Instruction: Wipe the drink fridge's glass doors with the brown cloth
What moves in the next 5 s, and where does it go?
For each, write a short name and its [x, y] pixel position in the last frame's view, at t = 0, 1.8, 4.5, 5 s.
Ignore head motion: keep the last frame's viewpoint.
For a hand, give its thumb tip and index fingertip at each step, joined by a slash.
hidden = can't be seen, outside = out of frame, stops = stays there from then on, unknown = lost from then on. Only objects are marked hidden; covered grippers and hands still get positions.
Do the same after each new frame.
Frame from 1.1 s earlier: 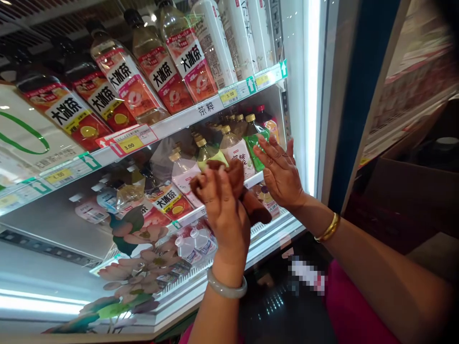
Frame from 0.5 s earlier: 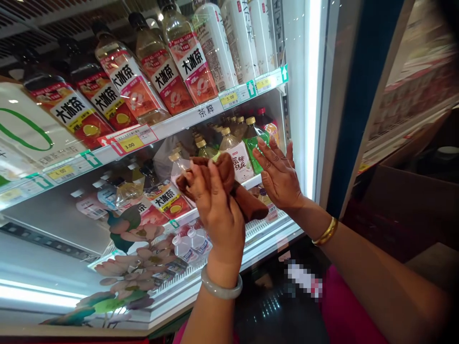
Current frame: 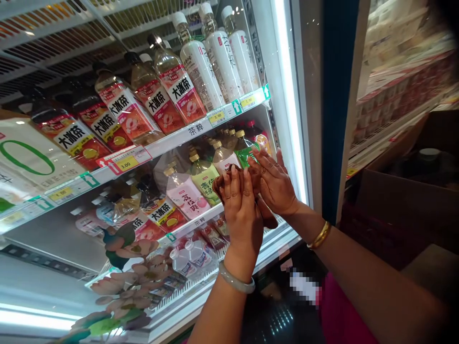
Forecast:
brown cloth: [244, 189] [286, 164] [260, 170] [251, 176]
left hand: [249, 197]/[246, 172] [303, 159]/[296, 128] [212, 208]/[193, 183] [199, 211]/[179, 187]
right hand: [259, 177]/[247, 156] [282, 166]/[293, 138] [257, 172]/[258, 146] [252, 176]/[254, 150]

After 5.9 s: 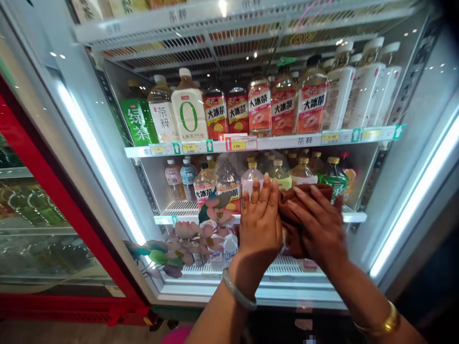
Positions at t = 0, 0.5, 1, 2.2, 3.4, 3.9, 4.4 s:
brown cloth: [301, 218] [295, 219] [309, 194] outside outside outside outside
left hand: [272, 210]/[275, 179] [257, 211]/[265, 181] [273, 178]/[287, 146] [428, 73]/outside [437, 63]/outside [436, 63]/outside [426, 68]/outside
right hand: [295, 216]/[290, 199] [297, 222]/[294, 204] [304, 197]/[298, 176] outside outside outside outside

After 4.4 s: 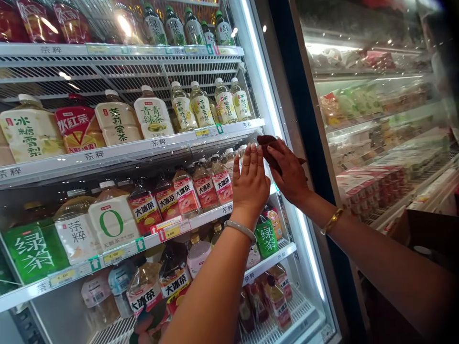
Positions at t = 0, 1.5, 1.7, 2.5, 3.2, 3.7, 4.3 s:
brown cloth: [276, 158] [286, 157] [271, 179] [287, 159] [260, 172] [245, 163] [248, 157]
left hand: [261, 174]/[260, 148] [262, 172]/[258, 149] [262, 172]/[258, 150] [267, 172]/[260, 149] [242, 178]/[239, 152] [229, 177]/[221, 149] [230, 180]/[223, 153]
right hand: [271, 165]/[266, 146] [286, 161]/[285, 141] [273, 178]/[269, 161] [282, 164]/[281, 147] [251, 177]/[242, 163] [239, 172]/[227, 158] [246, 166]/[240, 145]

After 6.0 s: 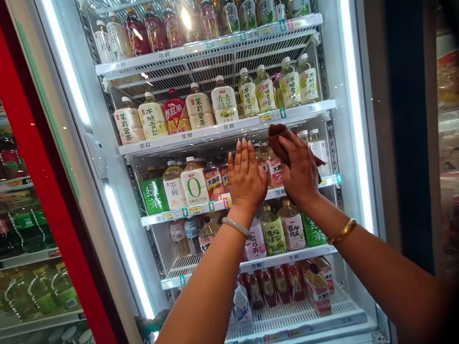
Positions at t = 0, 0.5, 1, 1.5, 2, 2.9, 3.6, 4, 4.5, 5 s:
brown cloth: [285, 149] [282, 165] [280, 184] [275, 179] [273, 167] [256, 164] [236, 186] [231, 193] [225, 179] [201, 163]
left hand: [259, 168]/[252, 143] [258, 170]/[251, 145] [257, 171]/[249, 146] [253, 172]/[244, 146] [244, 176]/[238, 149] [230, 182]/[223, 155] [204, 186]/[196, 161] [196, 191]/[193, 167] [191, 193]/[187, 168] [177, 194]/[169, 172]
right hand: [280, 165]/[274, 142] [278, 177]/[273, 155] [269, 186]/[263, 165] [262, 187]/[249, 173] [258, 180]/[243, 171] [248, 179]/[233, 169] [226, 192]/[207, 186] [221, 204]/[202, 201] [210, 198]/[193, 195] [199, 177]/[180, 169]

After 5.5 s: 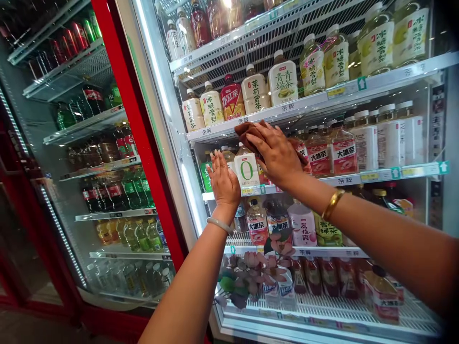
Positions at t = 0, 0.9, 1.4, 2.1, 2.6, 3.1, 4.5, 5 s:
brown cloth: [264, 141] [237, 159] [221, 174] [201, 142] [224, 113] [247, 111] [264, 97] [287, 75]
left hand: [230, 170]/[221, 152] [213, 174]/[204, 158] [200, 178]/[193, 164] [188, 167]/[180, 153] [202, 147]/[192, 129] [217, 127]/[210, 110] [228, 123]/[222, 104] [230, 121]/[223, 100]
right hand: [257, 159]/[244, 141] [227, 170]/[213, 156] [207, 181]/[196, 169] [191, 152]/[179, 146] [215, 127]/[203, 120] [235, 118]/[224, 112] [261, 115]/[245, 108] [280, 100]/[268, 82]

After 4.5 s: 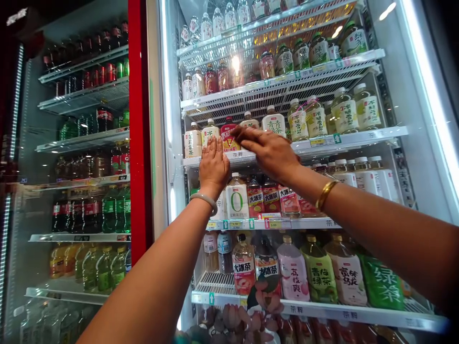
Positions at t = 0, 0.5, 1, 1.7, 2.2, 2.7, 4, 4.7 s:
brown cloth: [257, 140] [277, 126] [280, 137] [305, 116] [286, 137] [284, 142] [326, 110] [332, 122]
left hand: [223, 156]/[220, 139] [226, 155]/[222, 136] [250, 144]/[248, 126] [261, 140]/[255, 120] [260, 139]/[255, 120] [259, 141]/[255, 120] [299, 126]/[295, 104] [311, 128]/[307, 107]
right hand: [253, 153]/[240, 145] [270, 143]/[260, 128] [272, 144]/[260, 131] [299, 135]/[290, 119] [281, 147]/[272, 131] [282, 158]/[269, 145] [324, 129]/[311, 115] [335, 137]/[316, 127]

